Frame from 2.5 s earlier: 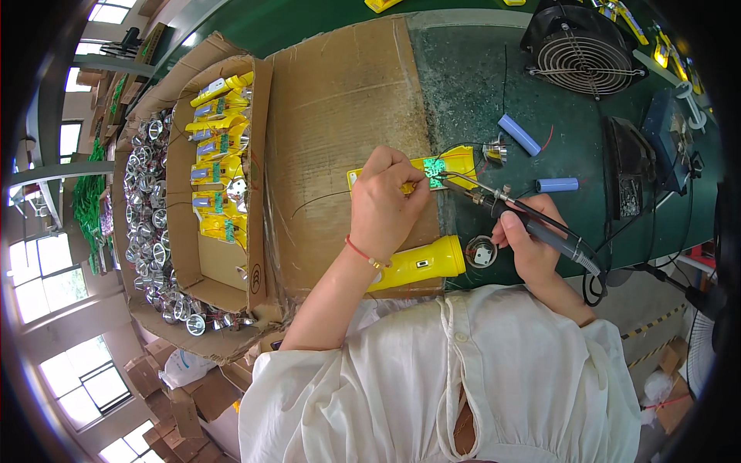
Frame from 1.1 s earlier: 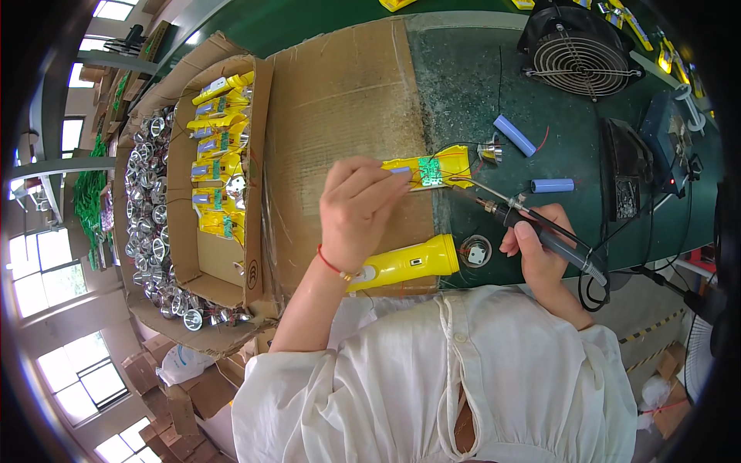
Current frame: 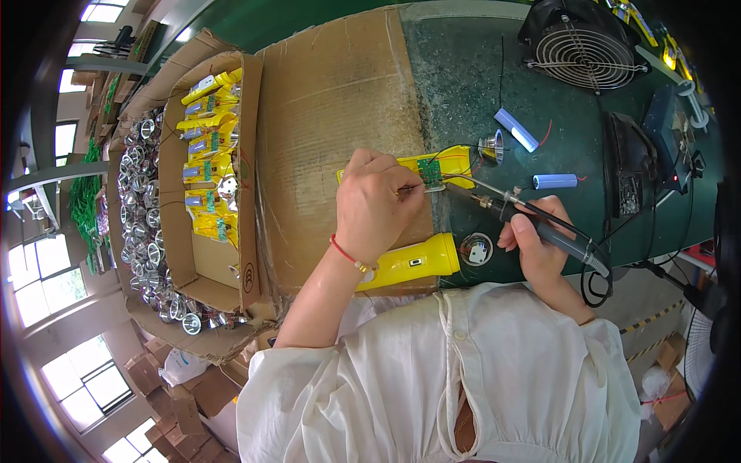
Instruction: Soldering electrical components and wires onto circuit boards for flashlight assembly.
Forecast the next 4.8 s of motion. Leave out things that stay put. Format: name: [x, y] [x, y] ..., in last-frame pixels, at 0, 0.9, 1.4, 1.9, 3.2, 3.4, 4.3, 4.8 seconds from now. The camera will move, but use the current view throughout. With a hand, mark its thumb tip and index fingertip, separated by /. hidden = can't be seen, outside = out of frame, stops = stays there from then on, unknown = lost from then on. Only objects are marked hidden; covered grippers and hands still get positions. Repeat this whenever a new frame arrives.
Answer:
grey soldering iron with solder feeder: [535, 226] [566, 201] [562, 201] [565, 230] [522, 238] [520, 235] [499, 228] [505, 223]
yellow flashlight half-shell with battery and circuit board: [406, 172] [341, 42] [316, 14] stops
yellow flashlight half-shell with battery and circuit board: [405, 263] [405, 263] [405, 263] [399, 250] [374, 199] stops
left hand: [415, 187]/[413, 182] [321, 76]/[311, 63] [340, 82]/[329, 51] [383, 265]/[389, 231] [357, 177]/[350, 177] [370, 179]/[364, 180] [383, 203]/[377, 203] unknown
right hand: [517, 213]/[522, 207] [560, 195]/[564, 189] [554, 195]/[558, 190] [563, 222]/[562, 214] [503, 230]/[512, 217] [502, 230]/[511, 217] [477, 221]/[484, 212] [485, 218]/[491, 209]

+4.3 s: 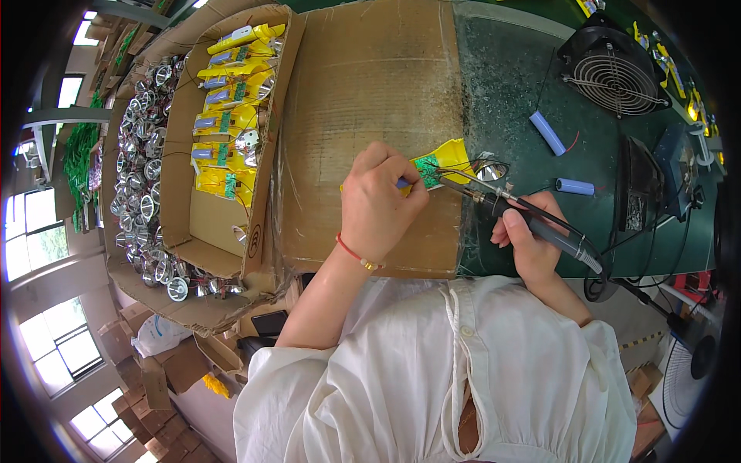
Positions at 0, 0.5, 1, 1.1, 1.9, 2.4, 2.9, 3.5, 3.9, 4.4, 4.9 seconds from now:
grey soldering iron with solder feeder: [527, 220] [533, 216] [547, 226] [548, 227] [551, 234] [543, 230] [539, 221] [531, 216] [540, 214] [560, 223] [561, 230]
right hand: [508, 210]/[514, 203] [517, 208]/[520, 202] [536, 218]/[540, 208] [537, 219]/[541, 210] [536, 223]/[540, 215] [529, 220]/[535, 211] [524, 215]/[528, 209] [518, 208]/[523, 203] [521, 201]/[524, 197] [555, 214]/[554, 206] [556, 221]/[555, 214]

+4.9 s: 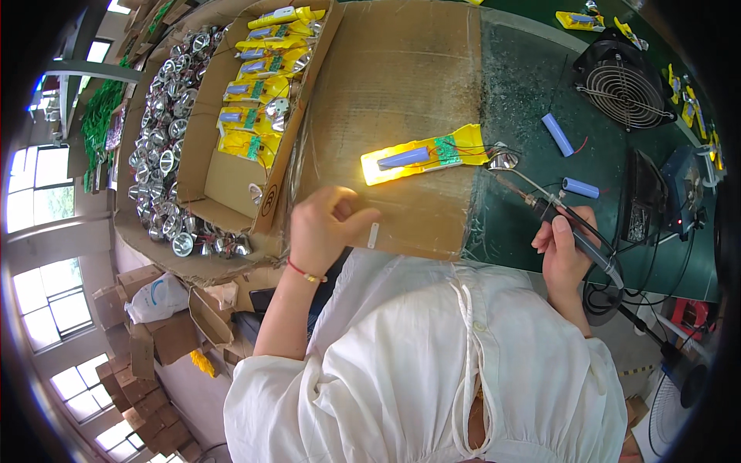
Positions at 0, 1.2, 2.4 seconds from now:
left hand: [370, 214]/[353, 202] [370, 246]/[374, 223] [375, 174]/[375, 133]

